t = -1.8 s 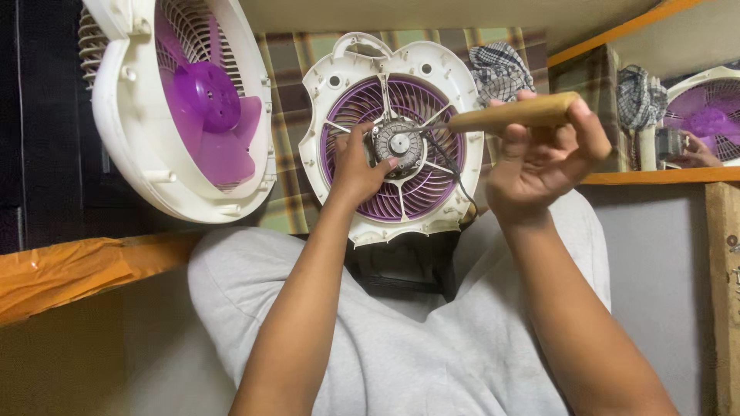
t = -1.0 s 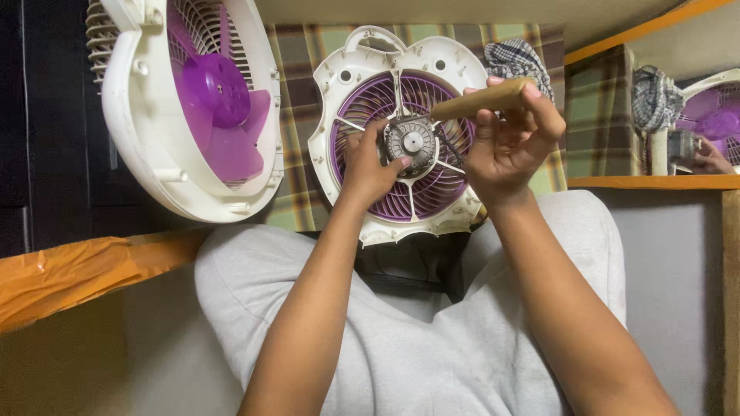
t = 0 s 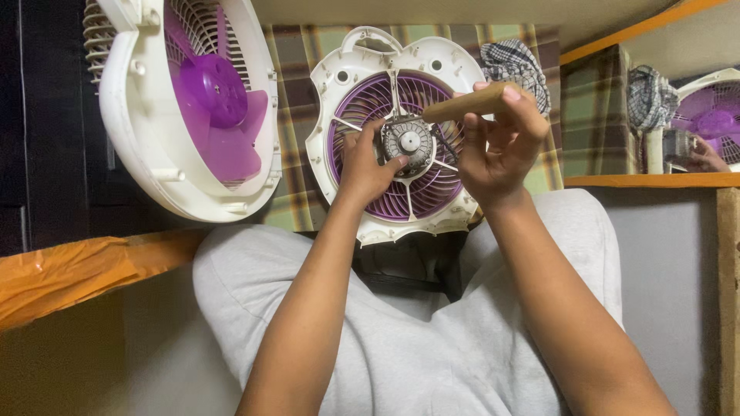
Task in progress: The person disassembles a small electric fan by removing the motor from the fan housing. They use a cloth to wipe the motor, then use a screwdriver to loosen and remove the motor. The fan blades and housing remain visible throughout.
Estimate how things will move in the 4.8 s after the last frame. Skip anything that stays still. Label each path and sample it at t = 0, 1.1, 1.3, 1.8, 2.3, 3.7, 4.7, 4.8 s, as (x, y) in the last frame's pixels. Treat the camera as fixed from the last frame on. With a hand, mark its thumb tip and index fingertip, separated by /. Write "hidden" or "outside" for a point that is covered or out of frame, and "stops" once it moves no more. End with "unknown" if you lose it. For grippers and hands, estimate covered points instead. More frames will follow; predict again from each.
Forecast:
wooden-handled screwdriver: (446, 111) (397, 86) (396, 78) (422, 75) (435, 77) (458, 78) (556, 151) (563, 166)
left hand: (406, 162)/(381, 120) (406, 160)/(381, 121) (407, 158)/(381, 118) (408, 158)/(381, 118) (408, 159)/(381, 118) (405, 160)/(377, 122) (394, 163)/(368, 134) (397, 169)/(371, 134)
right hand: (468, 113)/(504, 95) (406, 61)/(407, 43) (393, 49)/(396, 17) (423, 25)/(453, 6) (454, 6)/(490, 14) (505, 18)/(506, 68) (620, 176)/(601, 172) (633, 188)/(612, 186)

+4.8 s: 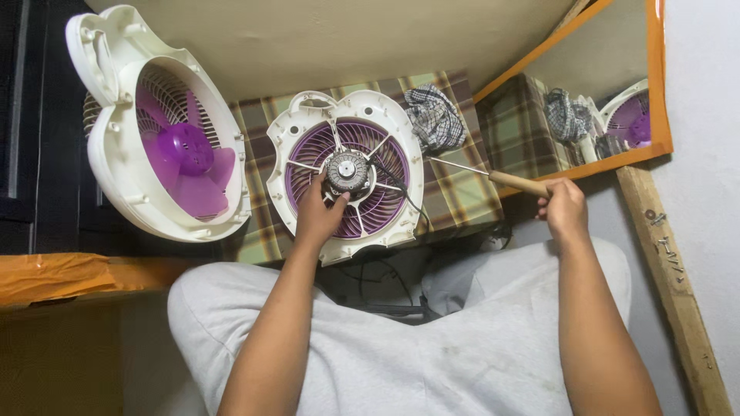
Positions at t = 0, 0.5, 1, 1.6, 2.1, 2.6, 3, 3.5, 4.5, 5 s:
wooden-handled screwdriver: (495, 176) (454, 187) (428, 188) (430, 189) hidden hidden hidden hidden (424, 204) (424, 204)
black power cord: (406, 196) (406, 196) (406, 196) (406, 196) (406, 196) (403, 200) (405, 201) (401, 201) (393, 210) (397, 205)
left hand: (347, 194)/(323, 170) (342, 208)/(321, 179) (280, 187)/(243, 186) (247, 207)/(255, 203) (286, 193)/(290, 189) (346, 194)/(335, 185) (366, 239)/(321, 186) (365, 254)/(321, 186) (368, 255)/(331, 184) (369, 252)/(333, 183)
right hand: (554, 184)/(539, 186) (485, 207)/(480, 204) (433, 219)/(447, 201) (431, 209)/(441, 193) (426, 208)/(433, 192) (414, 218)/(415, 201) (412, 221)/(426, 204) (421, 226)/(411, 212) (415, 245)/(403, 227) (419, 232)/(413, 219)

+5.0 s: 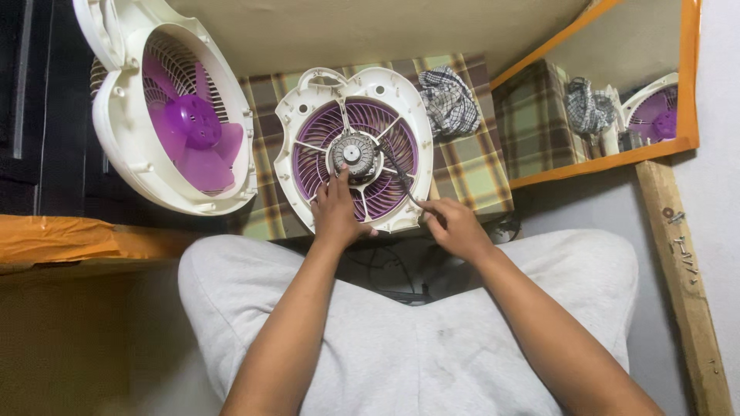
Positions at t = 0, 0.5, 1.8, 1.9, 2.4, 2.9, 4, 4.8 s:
round metal fan motor: (353, 155) (353, 155) (357, 147) (356, 148) (361, 146) stops
left hand: (376, 236)/(342, 165) (377, 235)/(342, 167) (364, 172)/(349, 129) (365, 172)/(349, 130) (364, 173)/(359, 128) (368, 170)/(360, 124) stops

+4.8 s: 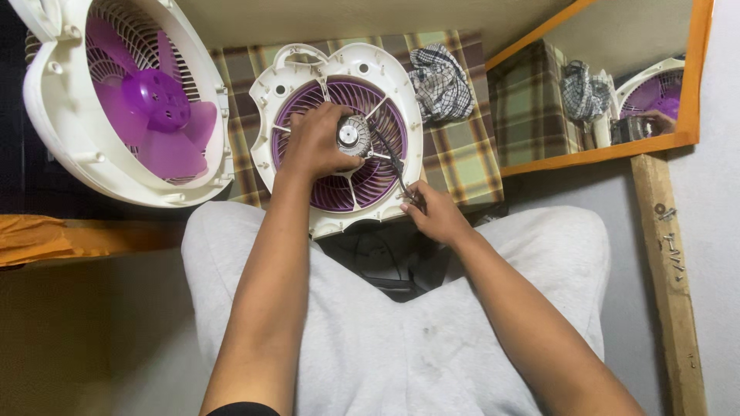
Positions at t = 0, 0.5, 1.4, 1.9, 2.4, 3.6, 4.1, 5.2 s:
round metal fan motor: (350, 136) (345, 135) (344, 139) (340, 140) (339, 138) (333, 139) (336, 143) (331, 151)
white fan housing with purple grille: (339, 142) (339, 142) (339, 142) (339, 142) (329, 149) (328, 148) (328, 149) (332, 157)
left hand: (358, 165)/(349, 113) (357, 165)/(340, 112) (349, 169)/(343, 114) (346, 170)/(338, 114) (347, 164)/(337, 114) (341, 165)/(330, 115) (343, 169)/(331, 121) (328, 177)/(305, 120)

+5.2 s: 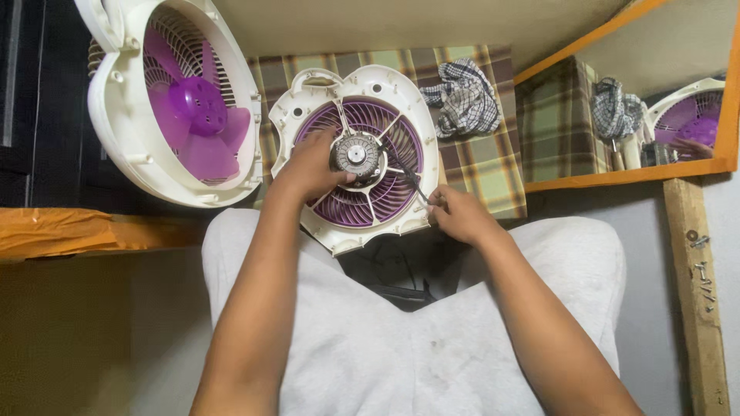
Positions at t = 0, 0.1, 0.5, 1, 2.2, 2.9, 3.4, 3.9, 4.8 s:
round metal fan motor: (356, 155) (353, 155) (358, 155) (365, 156) (371, 164) (375, 160) (366, 166) stops
black power cord: (416, 186) (417, 181) (403, 154) (403, 154) (403, 154) hidden hidden hidden hidden
left hand: (352, 180)/(334, 124) (342, 182)/(319, 133) (355, 161)/(324, 133) (364, 151)/(346, 146) (346, 153)/(355, 154) (340, 149)/(353, 153) (343, 145)/(358, 148) (348, 137)/(356, 149) (359, 152)/(358, 139)
right hand: (429, 208)/(433, 201) (436, 202)/(440, 195) (418, 156)/(428, 145) (360, 180)/(384, 138) (348, 180)/(385, 138) (357, 175)/(388, 136) (376, 196)/(363, 133) (384, 191)/(356, 139) (382, 173)/(378, 137)

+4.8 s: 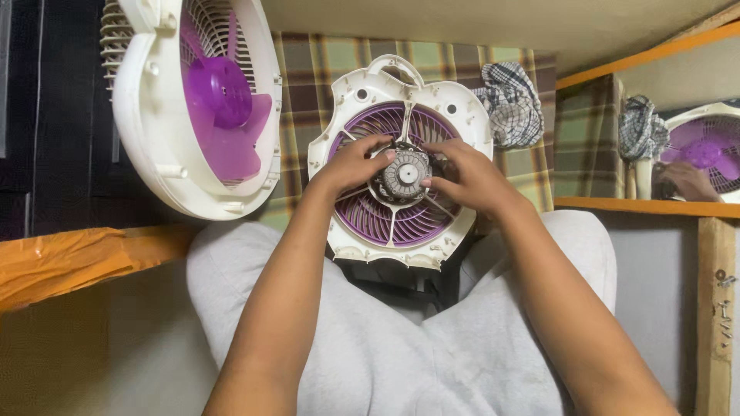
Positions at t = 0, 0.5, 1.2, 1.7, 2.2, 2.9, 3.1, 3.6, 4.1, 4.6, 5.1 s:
round metal fan motor: (404, 174) (403, 170) (405, 168) (406, 169) (407, 172) (410, 175) (410, 175) (410, 174) (414, 172) (422, 174) (422, 171)
left hand: (395, 156)/(390, 139) (389, 153)/(381, 150) (391, 151)/(379, 153) (389, 154)/(379, 156) (375, 153)/(381, 152) (380, 154)/(390, 137) (381, 155)/(390, 140) (386, 146)/(385, 135) (382, 141)/(383, 144) (388, 144)/(388, 141) (391, 122)/(387, 123)
right hand: (424, 187)/(422, 147) (424, 179)/(424, 146) (426, 171)/(422, 143) (427, 171)/(422, 141) (418, 203)/(421, 144) (425, 201)/(424, 148) (424, 201)/(423, 149) (421, 203)/(419, 144) (430, 200)/(423, 144) (458, 192)/(418, 139) (443, 200)/(425, 141)

